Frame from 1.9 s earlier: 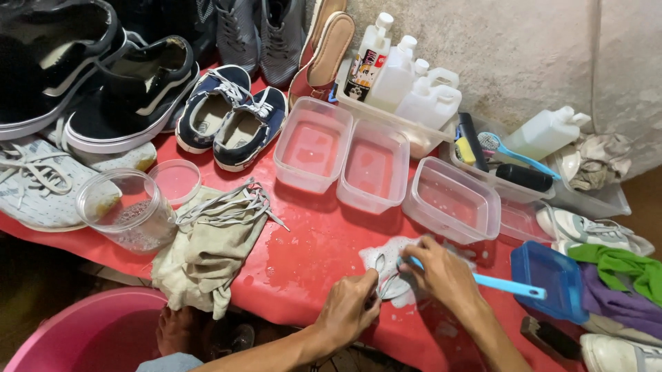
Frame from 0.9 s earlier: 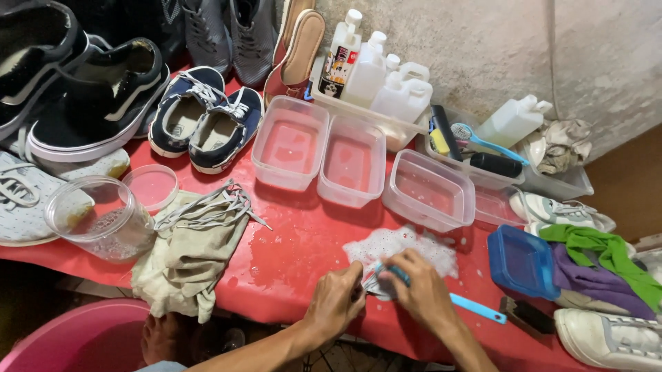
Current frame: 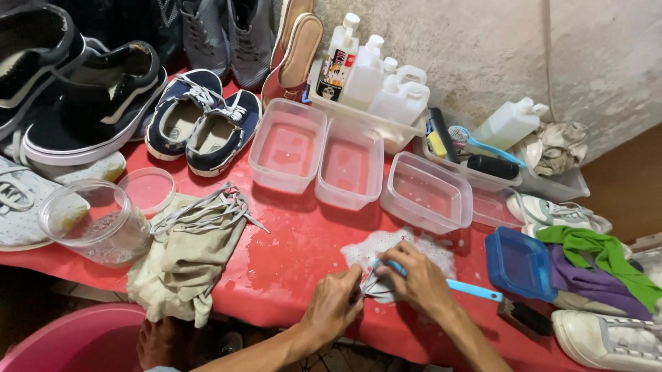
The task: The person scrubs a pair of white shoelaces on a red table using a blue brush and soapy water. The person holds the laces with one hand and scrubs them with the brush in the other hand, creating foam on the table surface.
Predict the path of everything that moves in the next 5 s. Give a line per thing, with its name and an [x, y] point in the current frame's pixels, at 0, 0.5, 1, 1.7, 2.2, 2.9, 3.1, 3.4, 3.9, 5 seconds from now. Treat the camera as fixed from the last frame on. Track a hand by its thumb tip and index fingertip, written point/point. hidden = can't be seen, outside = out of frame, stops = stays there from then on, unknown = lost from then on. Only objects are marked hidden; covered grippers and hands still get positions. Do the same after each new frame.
blue long-handled scrub brush: [441, 282] [448, 275] [458, 311] [437, 303] [456, 291] [450, 302] [458, 308] [454, 307] [442, 296] [433, 285]
bundle of white shoelaces: [373, 284] [377, 280] [376, 281] [369, 276] [372, 277] [370, 276] [372, 278] [371, 276] [368, 273] [362, 276]
right hand: [376, 269]/[379, 259] [386, 259]/[387, 251] [395, 276]/[395, 268] [369, 283]/[374, 278] [395, 262]/[398, 256] [387, 273]/[392, 272] [396, 271]/[402, 271] [390, 270]/[394, 273] [375, 274]/[379, 267] [369, 266]/[378, 261]

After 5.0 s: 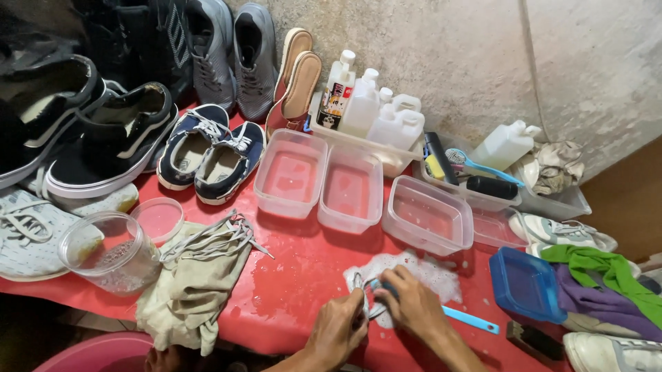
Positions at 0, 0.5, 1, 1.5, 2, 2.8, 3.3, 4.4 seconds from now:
blue long-handled scrub brush: [437, 308] [466, 323] [479, 326] [475, 343] [479, 323] [498, 350] [477, 341] [490, 300]
bundle of white shoelaces: [365, 300] [369, 306] [370, 304] [384, 301] [387, 297] [426, 309] [374, 293] [376, 292]
left hand: [364, 318]/[360, 312] [367, 350]/[351, 317] [340, 327]/[347, 323] [372, 314]/[376, 311] [376, 297]/[380, 293] [429, 336]/[422, 320] [349, 311]/[351, 288] [352, 298]/[346, 302]
right hand: [373, 290]/[381, 285] [422, 286]/[422, 275] [413, 293]/[415, 277] [382, 318]/[408, 284] [447, 307]/[450, 292] [420, 308]/[415, 299] [431, 306]/[436, 295] [465, 281]/[461, 266]

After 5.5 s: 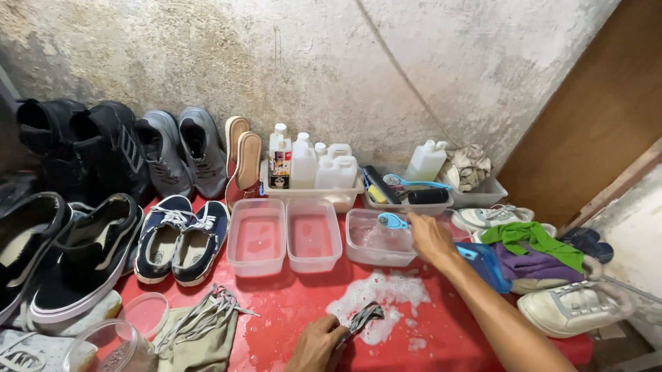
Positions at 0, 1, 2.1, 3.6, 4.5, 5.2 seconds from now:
blue long-handled scrub brush: [427, 234] [373, 339] [396, 328] [383, 352] [395, 337] [382, 347]
right hand: [428, 231]/[410, 225] [358, 338]/[350, 302] [386, 328]/[375, 314] [387, 353]/[356, 321] [385, 336]/[372, 307] [371, 352]/[356, 325]

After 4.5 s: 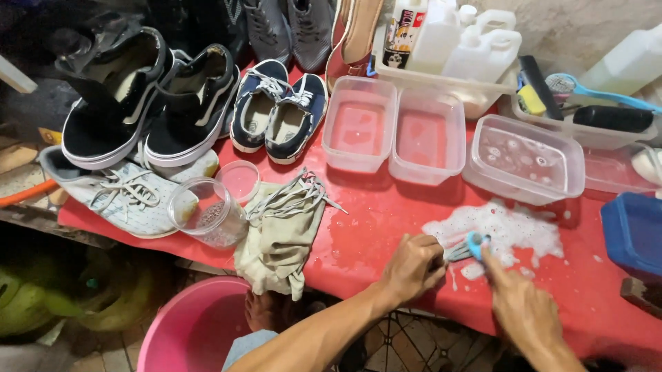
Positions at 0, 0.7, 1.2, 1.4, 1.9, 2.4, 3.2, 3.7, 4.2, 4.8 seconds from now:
blue long-handled scrub brush: [502, 281] [483, 287] [505, 271] [502, 278] [487, 293] [509, 269] [515, 272] [497, 280] [485, 288] [493, 284]
bundle of white shoelaces: [455, 252] [468, 246] [458, 252] [455, 252] [469, 247] [458, 249] [461, 248] [456, 249] [465, 246] [455, 252]
right hand: [490, 277]/[482, 240] [468, 288]/[455, 254] [492, 263]/[484, 233] [493, 271]/[485, 240] [478, 292]/[463, 251] [502, 258]/[495, 231] [518, 271]/[501, 233] [493, 274]/[482, 240] [473, 282]/[469, 251] [487, 279]/[474, 244]

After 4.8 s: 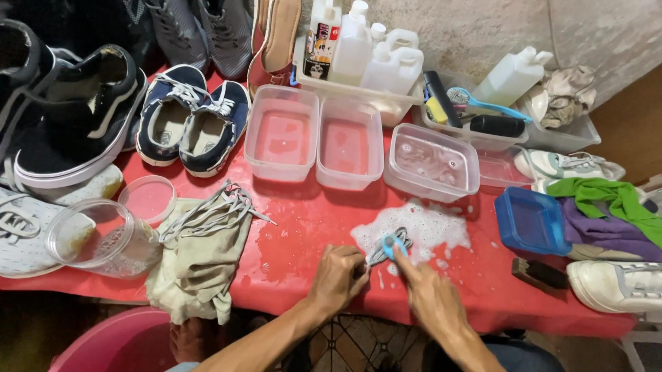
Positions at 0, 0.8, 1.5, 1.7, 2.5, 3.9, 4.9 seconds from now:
blue long-handled scrub brush: [415, 278] [403, 286] [422, 273] [406, 289] [415, 278] [421, 279] [406, 288]
right hand: [410, 274]/[396, 243] [404, 292]/[378, 255] [415, 268]/[401, 239] [409, 294]/[384, 257] [409, 279]/[391, 245] [407, 276]/[398, 247] [395, 289]/[380, 257]

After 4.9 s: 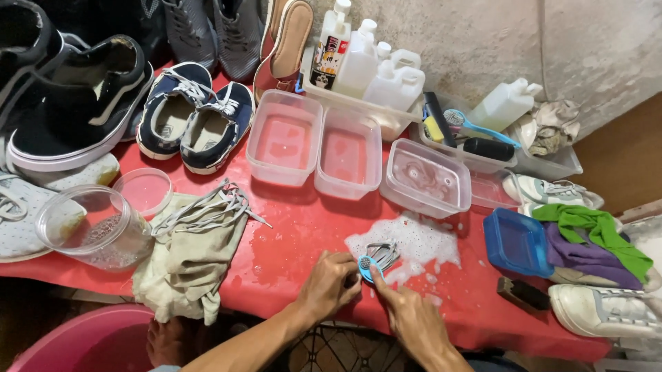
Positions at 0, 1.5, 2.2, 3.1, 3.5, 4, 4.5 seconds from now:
blue long-handled scrub brush: [395, 300] [409, 283] [393, 299] [401, 298] [401, 295] [432, 278] [389, 301]
right hand: [384, 300]/[371, 267] [403, 275]/[392, 243] [390, 300]/[371, 262] [395, 298]/[378, 264] [393, 294]/[382, 259] [428, 273]/[419, 244] [379, 302]/[366, 267]

